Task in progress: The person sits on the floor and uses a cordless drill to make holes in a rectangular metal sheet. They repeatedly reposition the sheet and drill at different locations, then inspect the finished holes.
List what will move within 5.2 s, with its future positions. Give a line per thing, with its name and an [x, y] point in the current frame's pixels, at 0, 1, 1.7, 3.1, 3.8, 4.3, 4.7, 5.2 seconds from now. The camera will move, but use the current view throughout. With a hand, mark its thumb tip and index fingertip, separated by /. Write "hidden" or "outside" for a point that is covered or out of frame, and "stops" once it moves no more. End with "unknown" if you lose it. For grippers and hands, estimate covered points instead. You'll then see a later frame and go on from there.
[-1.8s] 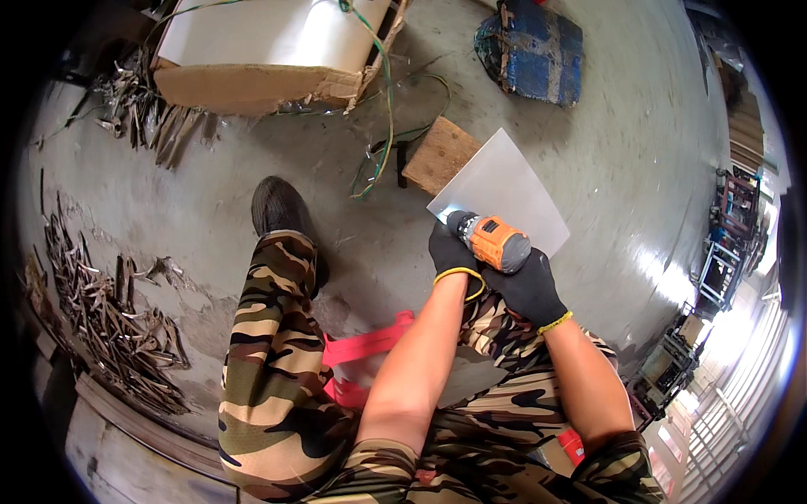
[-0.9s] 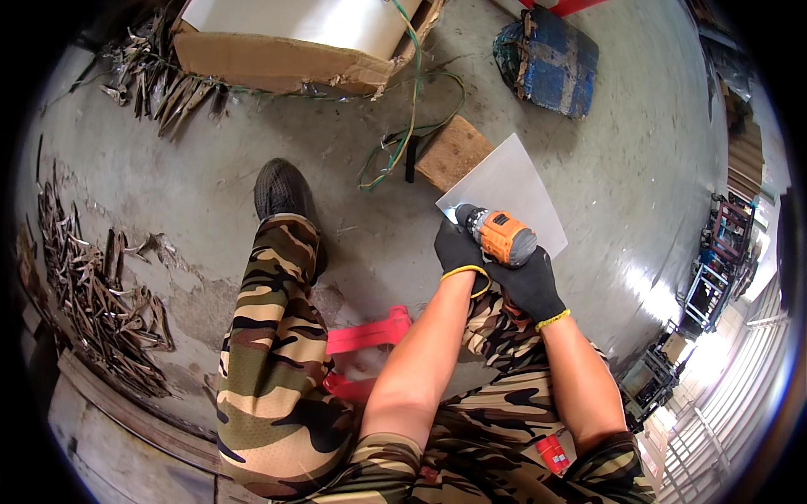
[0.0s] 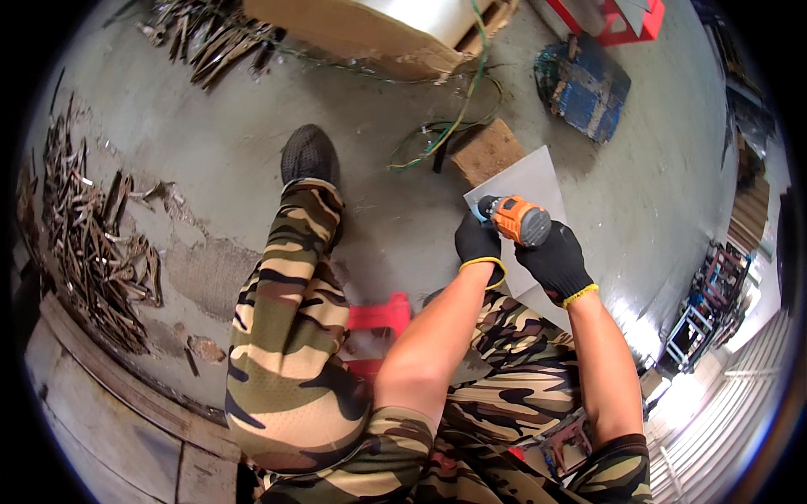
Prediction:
right hand: [525, 245]/[527, 239] [530, 241]/[532, 235] [522, 250]/[527, 244] [515, 254]/[522, 249] [511, 254]/[519, 248] stops

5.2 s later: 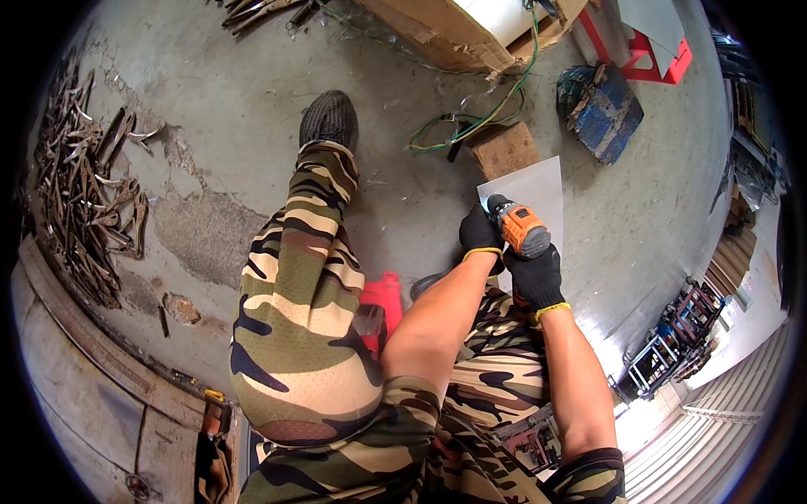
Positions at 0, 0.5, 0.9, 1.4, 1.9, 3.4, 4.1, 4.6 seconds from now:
orange cordless drill: [521, 227] [513, 222] [540, 255] [608, 292] [633, 286] [535, 247] [524, 242] [527, 241]
rectangular metal sheet: [532, 197] [533, 196] [530, 207] [571, 231] [582, 229] [551, 214] [546, 212] [541, 210]
left hand: [499, 208]/[491, 211] [501, 210]/[491, 209] [497, 208]/[485, 209] [461, 191]/[447, 192] [426, 161]/[425, 163] [493, 201]/[466, 196] stops
right hand: [506, 252]/[516, 244] [501, 248]/[509, 243] [516, 276]/[522, 266] [575, 300]/[588, 276] [605, 290]/[608, 264] [512, 267]/[518, 254] [508, 258]/[515, 250] [508, 257]/[515, 248]

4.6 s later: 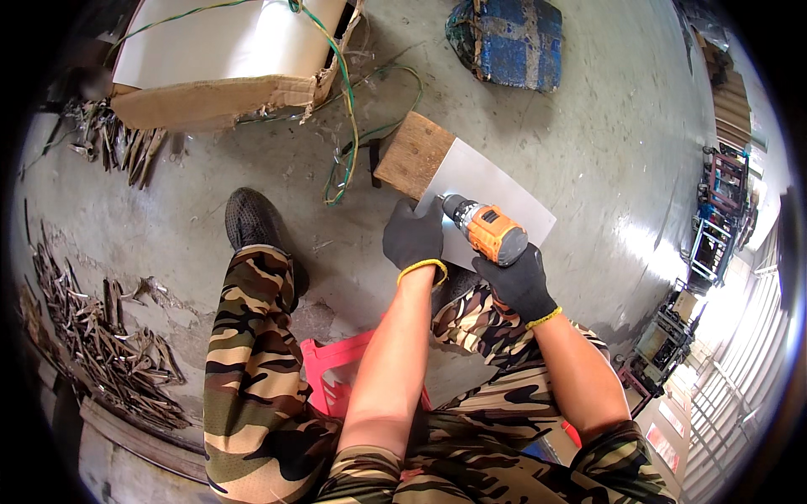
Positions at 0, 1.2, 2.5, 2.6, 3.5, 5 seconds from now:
orange cordless drill: [492, 232] [491, 231] [462, 203] [457, 203] stops
rectangular metal sheet: [485, 194] [478, 195] [377, 255] stops
left hand: [436, 199]/[414, 209] [440, 199]/[417, 207] [552, 222]/[537, 202] [535, 214]/[523, 208] [528, 210]/[523, 200] [528, 200]/[519, 198]
right hand: [476, 260]/[483, 245] [476, 262]/[481, 244] [479, 247]/[488, 229] [478, 242]/[488, 225] [480, 232]/[485, 215] [490, 217]/[491, 198]

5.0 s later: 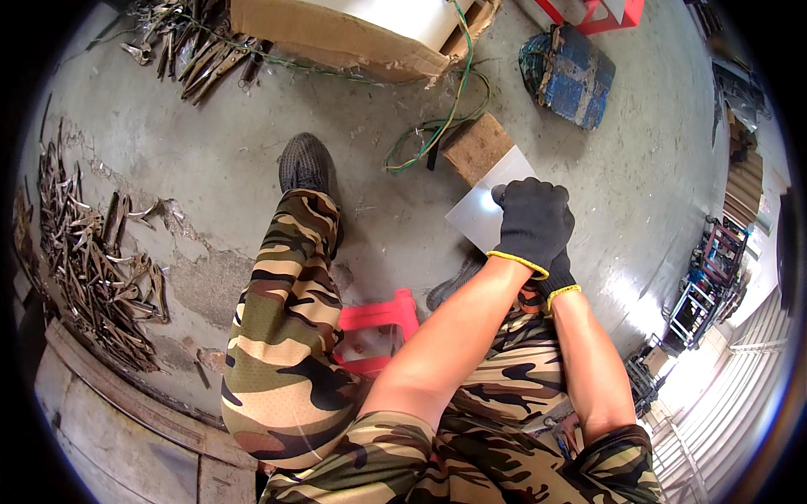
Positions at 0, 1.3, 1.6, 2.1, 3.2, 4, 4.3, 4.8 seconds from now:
orange cordless drill: [502, 195] [501, 195] [499, 195] [528, 214] [514, 232] stops
left hand: [562, 210]/[554, 207] [561, 210]/[553, 207] [558, 211]/[552, 206] [477, 186]/[459, 176] [479, 225]/[463, 222] stops
right hand: [522, 220]/[525, 204] [528, 225]/[526, 205] [525, 227]/[522, 208] [505, 244]/[507, 236] [500, 260]/[507, 258] stops

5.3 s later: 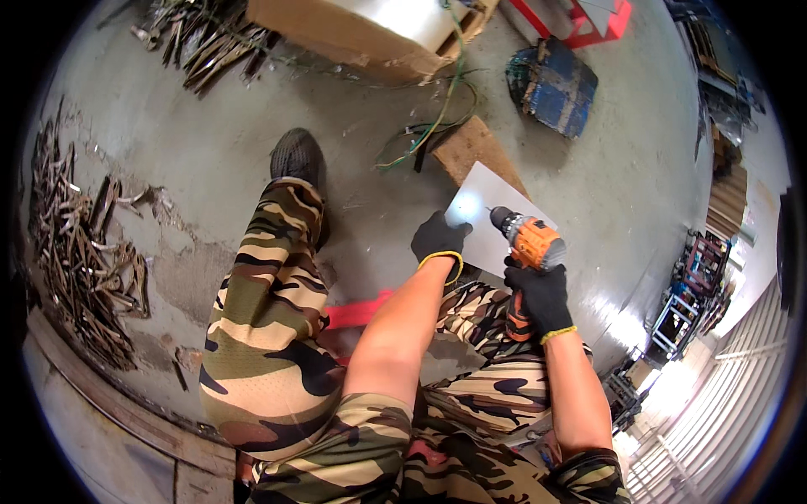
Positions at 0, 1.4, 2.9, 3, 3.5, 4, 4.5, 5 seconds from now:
orange cordless drill: [533, 242] [635, 265] [640, 260] [639, 258] [593, 240] [527, 219] [518, 215] [518, 213]
rectangular metal sheet: [488, 217] [490, 230] [494, 217] [492, 217] [482, 212] [492, 226] [509, 207] [509, 209]
left hand: [470, 226]/[445, 221] [452, 232]/[446, 225] [458, 235]/[453, 226] [457, 236]/[453, 228] [463, 224]/[454, 223] [469, 196]/[447, 204] [471, 187]/[451, 193] [470, 186]/[453, 194]
right hand: [509, 271]/[514, 256] [614, 273]/[609, 252] [616, 266]/[613, 244] [614, 264]/[612, 242] [562, 259]/[568, 234] [508, 246]/[511, 232] [501, 240]/[501, 230] [501, 238]/[502, 230]

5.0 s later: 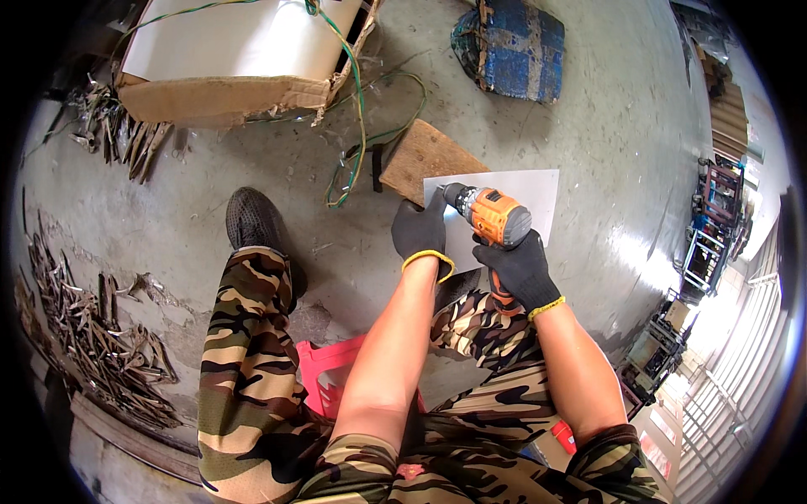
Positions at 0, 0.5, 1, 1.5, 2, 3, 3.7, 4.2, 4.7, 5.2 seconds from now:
orange cordless drill: [494, 214] [494, 214] [488, 202] [454, 189] [456, 191] stops
rectangular metal sheet: [489, 204] [490, 204] [468, 219] [453, 225] stops
left hand: [437, 191]/[424, 202] [437, 191]/[425, 200] [437, 205]/[422, 208] [532, 193]/[522, 190] [533, 198]/[527, 196] [530, 191]/[525, 191] [525, 181]/[521, 185] stops
right hand: [479, 249]/[481, 236] [478, 248]/[479, 235] [479, 235]/[485, 230] [481, 217]/[475, 199] [485, 221]/[482, 203] [489, 226]/[490, 204] [494, 229]/[497, 204] stops

